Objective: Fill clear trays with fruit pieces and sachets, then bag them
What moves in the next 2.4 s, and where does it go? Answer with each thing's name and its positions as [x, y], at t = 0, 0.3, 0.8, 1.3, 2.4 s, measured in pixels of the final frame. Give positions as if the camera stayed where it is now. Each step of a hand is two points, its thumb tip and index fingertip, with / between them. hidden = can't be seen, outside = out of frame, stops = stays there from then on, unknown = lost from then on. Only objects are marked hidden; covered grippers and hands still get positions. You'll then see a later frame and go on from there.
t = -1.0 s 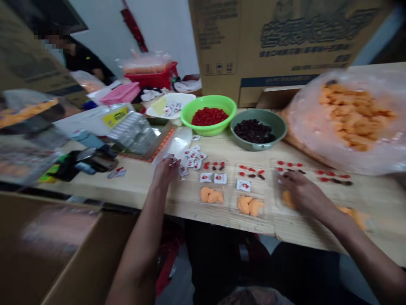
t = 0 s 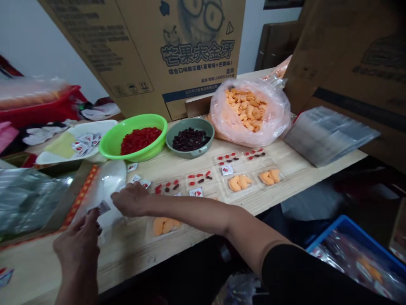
white sachet with red print: [162, 193] [188, 177] [241, 166] stops
white sachet with red print: hidden [218, 163] [258, 166] stops
white sachet with red print: hidden hidden [266, 151] [277, 153] [270, 164]
right hand: [124, 204]/[123, 203] [223, 161]/[216, 159] [270, 156]/[261, 154] [273, 151]/[273, 154] [241, 179]/[234, 165]

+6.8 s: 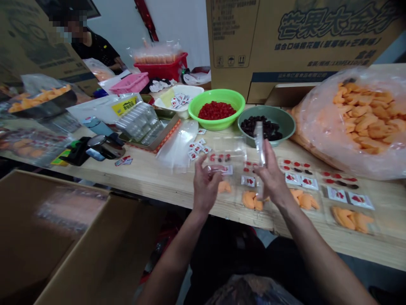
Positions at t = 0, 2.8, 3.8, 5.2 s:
stack of clear plastic lids: [260, 161] [250, 173] [326, 169] [323, 177]
clear plastic lid: [223, 165] [210, 169] stops
left hand: [223, 172]/[211, 158] [227, 173]/[227, 176] [198, 147]/[199, 145] unknown
right hand: [253, 168]/[266, 141] [257, 166]/[249, 149] [332, 177]/[316, 163] [326, 177]/[310, 161]

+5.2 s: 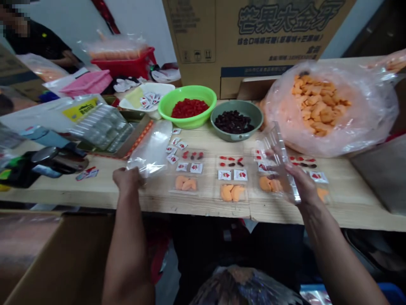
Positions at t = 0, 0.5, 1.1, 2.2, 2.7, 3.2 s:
stack of clear plastic lids: [283, 163] [300, 164] [308, 166] [281, 171] [267, 177] [279, 176]
clear plastic lid: hidden [205, 154] [231, 170] stops
clear plastic bag: hidden [153, 146] hidden [141, 135] stops
right hand: [284, 163]/[273, 150] [305, 165]/[290, 151] [314, 166]/[298, 152] [284, 171]/[276, 151] [271, 182]/[260, 164] unknown

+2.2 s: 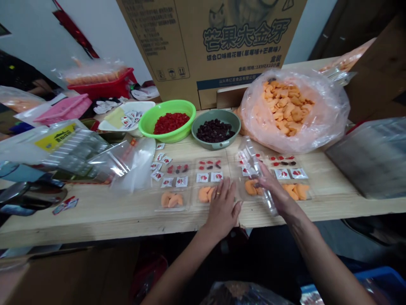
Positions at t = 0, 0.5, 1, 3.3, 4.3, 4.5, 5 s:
stack of clear plastic lids: [258, 176] [244, 184] [253, 183] [283, 166] [279, 180] [278, 180] [276, 179]
left hand: [240, 200]/[238, 185] [251, 184]/[248, 181] [259, 184]/[255, 180] [248, 180]/[237, 165] [290, 183]/[283, 179] [289, 183]/[282, 179] [286, 182]/[281, 179]
right hand: [259, 176]/[252, 157] [249, 189]/[239, 171] unknown

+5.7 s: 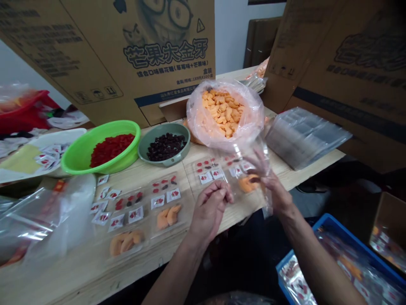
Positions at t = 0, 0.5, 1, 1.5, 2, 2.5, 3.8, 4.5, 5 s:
stack of clear plastic lids: [261, 174] [260, 185] [267, 188] [260, 199] [230, 179] [226, 183] hidden hidden hidden
clear plastic bag: [32, 220] [32, 220] [32, 220] [32, 220] [32, 220] [32, 220] [32, 220] [32, 220] outside
left hand: [230, 192]/[229, 192] [245, 188]/[232, 184] [295, 221]/[267, 183] [258, 211]/[257, 207] [227, 203]/[229, 199] [221, 196]/[221, 201] [154, 244]/[139, 219] [148, 263]/[144, 240] [21, 245]/outside
right hand: [258, 179]/[253, 152] [262, 200]/[257, 176] [258, 198]/[258, 174] [265, 174]/[274, 162] [253, 183]/[250, 175] [239, 184]/[239, 181] [193, 192]/[187, 176] [122, 225]/[120, 211] [129, 229]/[124, 213]

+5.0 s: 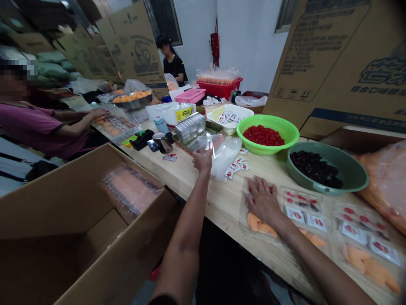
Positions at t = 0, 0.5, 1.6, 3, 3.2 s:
clear plastic bag: [213, 148] [219, 151] [289, 215] [262, 292] [240, 261]
left hand: [209, 151]/[197, 151] [212, 146]/[212, 152] [286, 197]/[279, 194] [287, 221]/[308, 228] [281, 203]/[291, 194]
right hand: [249, 194]/[249, 180] [250, 194]/[250, 179] [305, 173]/[300, 162] [324, 223]/[324, 222] [306, 206]/[308, 208]

